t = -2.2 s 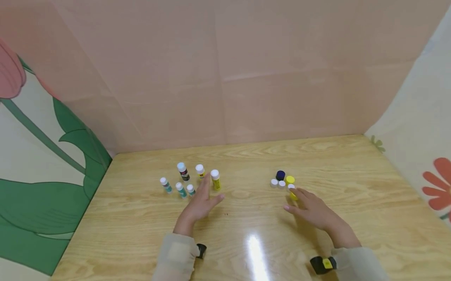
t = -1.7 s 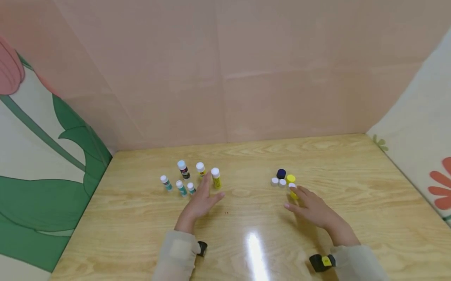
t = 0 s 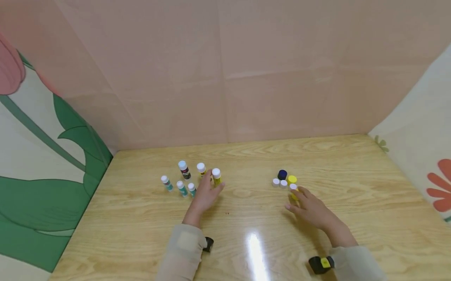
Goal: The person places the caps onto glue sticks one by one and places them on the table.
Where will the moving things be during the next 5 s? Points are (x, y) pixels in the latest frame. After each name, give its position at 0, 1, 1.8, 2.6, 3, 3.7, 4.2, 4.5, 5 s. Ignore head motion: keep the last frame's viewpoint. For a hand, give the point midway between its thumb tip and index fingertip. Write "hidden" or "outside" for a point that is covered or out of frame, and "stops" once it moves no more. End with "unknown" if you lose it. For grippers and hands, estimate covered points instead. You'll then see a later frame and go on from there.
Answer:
yellow glue stick: (217, 179) (217, 179) (217, 179) (218, 180) (219, 182) (220, 184) (221, 187) (221, 189) (221, 191)
left hand: (229, 175) (230, 174) (229, 176) (229, 177) (230, 178) (232, 178) (232, 181) stops
right hand: (300, 197) (299, 197) (301, 197) (306, 198) (307, 199) (307, 199) (307, 200) (310, 200) (306, 196)

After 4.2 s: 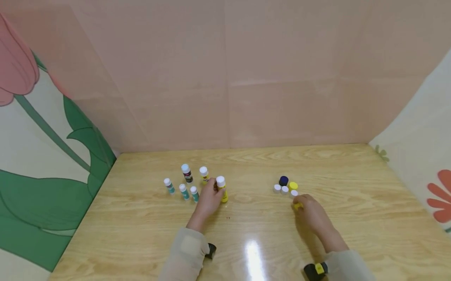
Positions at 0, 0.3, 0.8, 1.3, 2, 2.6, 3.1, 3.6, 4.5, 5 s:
yellow glue stick: (223, 190) (223, 193) (222, 194) (223, 193) (227, 197) (229, 200) (233, 201) (236, 204) (243, 209) (244, 209)
yellow glue stick cap: (297, 205) (298, 206) (295, 204) (290, 202) (284, 198) (276, 198) (274, 198) (271, 200) (269, 202) (267, 203)
left hand: (234, 185) (234, 186) (237, 188) (238, 189) (241, 193) (244, 196) (248, 200) (250, 203) (258, 209) (258, 210)
right hand: (308, 206) (310, 206) (307, 202) (303, 202) (296, 198) (289, 197) (287, 198) (285, 199) (283, 201) (281, 202)

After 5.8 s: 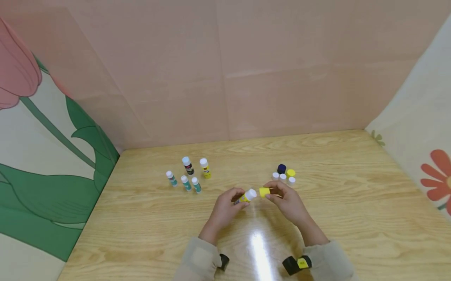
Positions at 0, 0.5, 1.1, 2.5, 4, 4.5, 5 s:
yellow glue stick cap: (264, 192) (263, 193) (261, 193) (258, 196) (258, 201) stops
right hand: (276, 191) (275, 192) (273, 193) (270, 194) (270, 200) (269, 201) unknown

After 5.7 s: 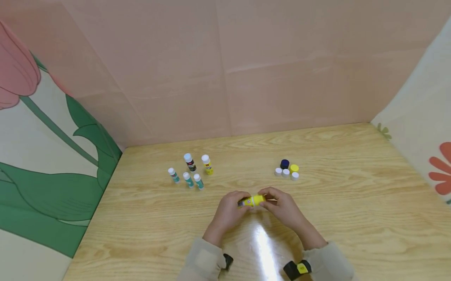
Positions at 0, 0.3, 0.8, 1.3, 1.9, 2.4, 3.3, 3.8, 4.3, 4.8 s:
yellow glue stick: (248, 202) (249, 202) (248, 202) (249, 198) (250, 202) (246, 203) (243, 203) (240, 203) (238, 201) (236, 201)
yellow glue stick cap: (259, 199) (258, 200) (258, 199) (258, 196) (259, 199) (256, 201) (251, 199) (248, 200) (246, 198) (244, 198)
left hand: (263, 203) (263, 202) (263, 201) (265, 198) (266, 202) (261, 203) (257, 203) (255, 203) (253, 202) (251, 202)

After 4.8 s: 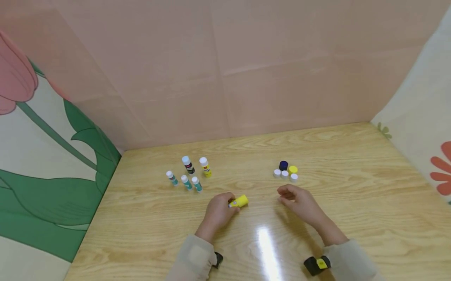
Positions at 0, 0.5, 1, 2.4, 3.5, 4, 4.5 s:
left hand: (249, 205) (247, 204) (247, 204) (246, 203) (241, 200) (237, 198) (230, 198)
right hand: (290, 195) (293, 193) (297, 190) (305, 185) stops

